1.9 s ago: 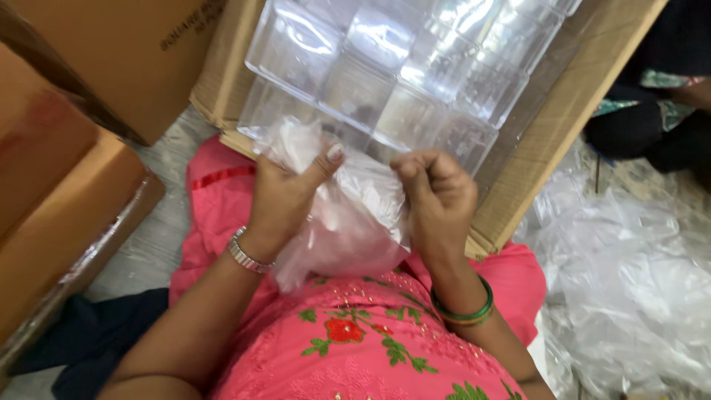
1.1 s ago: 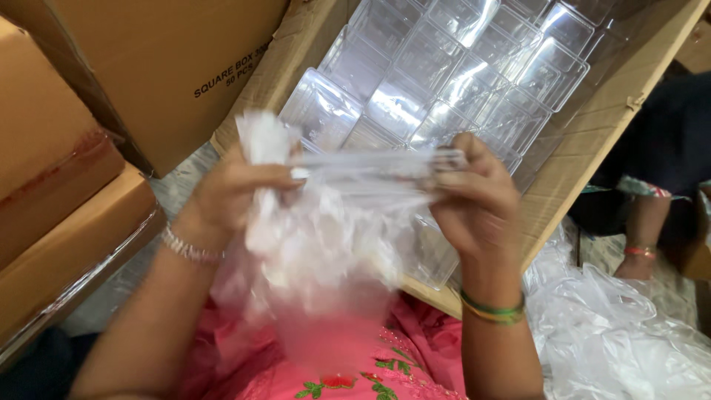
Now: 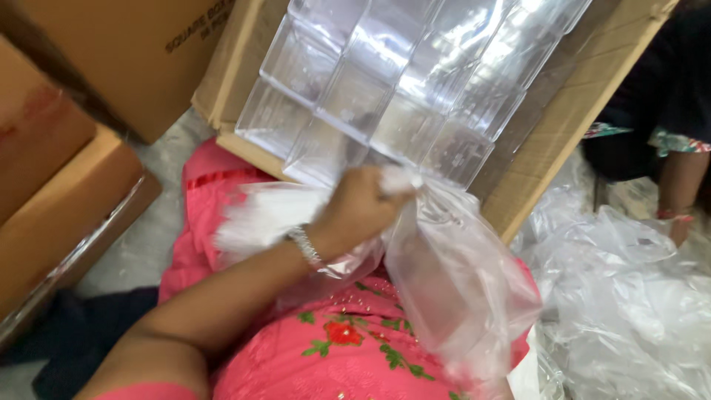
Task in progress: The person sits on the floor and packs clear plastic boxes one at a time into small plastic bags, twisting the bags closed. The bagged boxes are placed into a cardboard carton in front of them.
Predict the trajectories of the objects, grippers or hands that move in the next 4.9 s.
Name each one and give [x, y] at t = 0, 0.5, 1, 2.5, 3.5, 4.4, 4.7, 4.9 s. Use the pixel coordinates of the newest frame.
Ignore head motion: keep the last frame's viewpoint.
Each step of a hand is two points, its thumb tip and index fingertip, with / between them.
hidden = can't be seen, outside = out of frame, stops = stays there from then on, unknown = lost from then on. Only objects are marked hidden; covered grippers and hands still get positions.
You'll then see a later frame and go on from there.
bunch of small plastic bags: [300, 220] [337, 225] [352, 220] [262, 177] [250, 182] [322, 222] [338, 211] [319, 194]
small clear plastic bag: [455, 272] [634, 322] [656, 299] hidden hidden hidden hidden hidden
clear plastic box: [467, 294] [629, 324] [657, 302] hidden hidden hidden hidden hidden
small clear plastic bag: hidden hidden hidden [306, 165] [311, 192] [443, 311] [573, 286] [565, 273]
clear plastic box: hidden hidden hidden hidden hidden [456, 328] [567, 293] [560, 280]
left hand: [415, 194]/[407, 194] [440, 226]/[425, 182] [401, 157]/[403, 154] [289, 104]/[274, 116] [273, 118]/[277, 121] [430, 232]/[423, 228] [399, 194]/[393, 169] [370, 145]/[373, 138]
right hand: [444, 256]/[420, 215] [662, 344]/[664, 319] [668, 289]/[704, 324] [366, 137]/[354, 137] [363, 153]/[361, 143] [463, 276]/[458, 256] [579, 305]/[590, 305] [559, 289]/[582, 300]

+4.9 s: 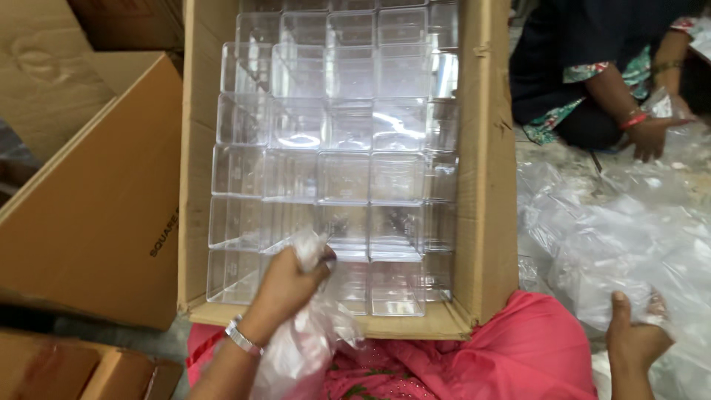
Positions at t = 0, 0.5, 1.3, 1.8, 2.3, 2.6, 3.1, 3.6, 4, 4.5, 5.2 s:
bunch of small plastic bags: [302, 333] [192, 159] [201, 262] [209, 342] [190, 376] outside [176, 371] [171, 378] [172, 380] [257, 380] [223, 384]
open cardboard carton of clear boxes: [339, 156] [330, 152] [306, 195] [288, 229] stops
clear plastic lid: hidden hidden hidden [312, 325] [312, 325] [310, 337] [337, 390] [275, 290] [273, 271] [288, 309] [306, 313]
clear plastic box: hidden hidden hidden [285, 277] [285, 277] [285, 277] [285, 277] [285, 277] [277, 268] [291, 305] [308, 305]
clear plastic box: hidden hidden hidden [443, 275] [407, 278] stops
left hand: [329, 268]/[331, 260] [225, 80]/[210, 79] unknown
right hand: [615, 298]/[649, 299] [493, 118]/[497, 109] unknown

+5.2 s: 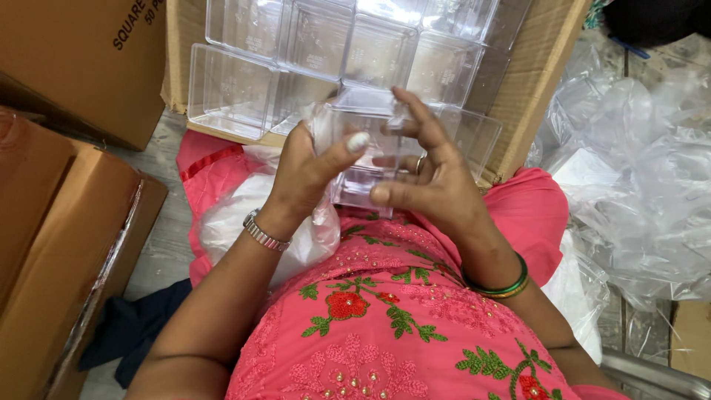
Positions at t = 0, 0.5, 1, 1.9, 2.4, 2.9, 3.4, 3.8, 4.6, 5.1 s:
bunch of small plastic bags: [267, 217] [261, 222] [261, 217] [245, 218] [236, 224] [225, 179] [309, 132] [333, 163] [357, 167] [392, 188]
clear plastic lid: [389, 150] [383, 149] [382, 151] [322, 133] [305, 129] hidden hidden hidden hidden hidden
clear plastic box: [361, 150] [359, 151] [358, 155] [309, 142] [300, 137] [312, 102] hidden hidden [295, 112] [295, 112]
small clear plastic bag: hidden hidden hidden hidden hidden hidden hidden hidden [394, 190] [455, 204]
left hand: [358, 141]/[366, 110] [352, 149]/[348, 101] [344, 156]/[346, 104] [296, 150]/[290, 85] [292, 132]/[291, 81] [199, 109]/[167, 75] [227, 72]/[281, 50] [347, 122]/[343, 106] [390, 143]/[387, 128] [428, 168]/[433, 170]
right hand: [376, 198]/[402, 94] [368, 188]/[396, 86] [365, 200]/[396, 96] [327, 196]/[340, 76] [315, 173]/[321, 72] [297, 118]/[335, 65] [334, 165]/[329, 146] [355, 174]/[363, 155] [435, 141]/[436, 135] [554, 170]/[529, 187]

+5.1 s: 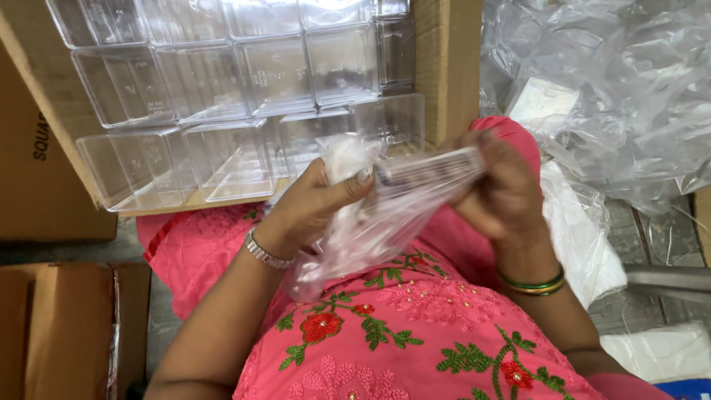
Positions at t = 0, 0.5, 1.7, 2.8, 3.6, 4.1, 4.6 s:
bunch of small plastic bags: [339, 206] [337, 187] [314, 190] [310, 171] [289, 186] [288, 194] [321, 184]
small clear plastic bag: [405, 200] [384, 154] [445, 202] [552, 88] hidden hidden hidden
clear plastic box: [389, 124] [385, 142] [463, 200] [552, 89] hidden hidden hidden
small clear plastic bag: hidden hidden hidden hidden hidden [332, 200] [365, 173]
left hand: [366, 174]/[375, 171] [345, 127]/[337, 134] [362, 176]/[342, 188] [339, 146]/[328, 133] [318, 175]/[305, 163] [313, 173]/[300, 152] [341, 163]/[341, 156]
right hand: [491, 132]/[472, 157] [426, 118]/[409, 96] [464, 188]/[449, 151] [588, 73]/[587, 108] [497, 106]/[487, 111] [356, 164]/[357, 148] [389, 127]/[376, 142]

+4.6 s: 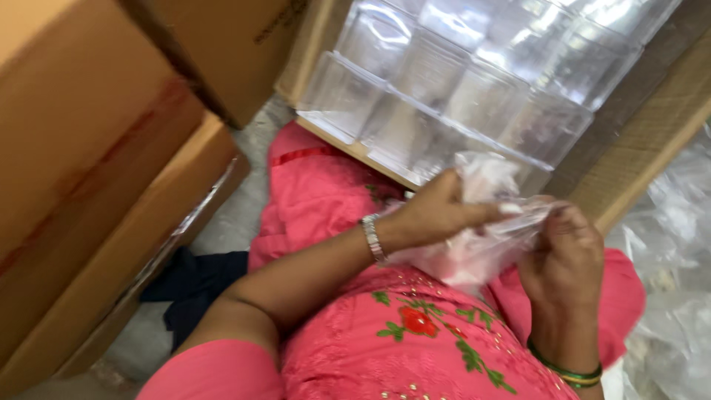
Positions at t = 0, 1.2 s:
bunch of small plastic bags: [472, 217] [441, 215]
small clear plastic bag: [511, 233] [517, 248]
left hand: [508, 214]/[504, 208] [492, 215]/[481, 230]
right hand: [555, 211]/[533, 215] [580, 234]/[537, 201]

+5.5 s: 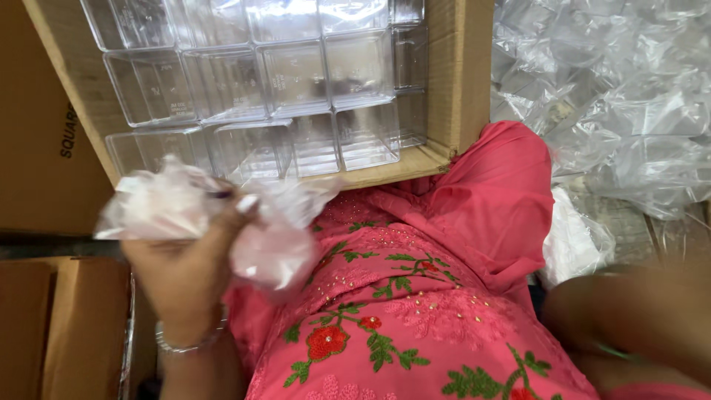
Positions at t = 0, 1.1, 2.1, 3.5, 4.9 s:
bunch of small plastic bags: [217, 217] [229, 235] [239, 210] [313, 223] [226, 244]
clear plastic box: [256, 153] [256, 153] [275, 160] [639, 144] hidden
small clear plastic bag: hidden [302, 232] [296, 193] [633, 140] hidden
left hand: [242, 203]/[212, 190] [257, 207]/[249, 204] [232, 159]/[219, 160] [323, 184]/[296, 173] [322, 148]/[303, 142]
right hand: [672, 320]/outside [330, 184]/[328, 193] [325, 126]/[320, 105] [688, 136]/[660, 141] [359, 167]/[386, 99]

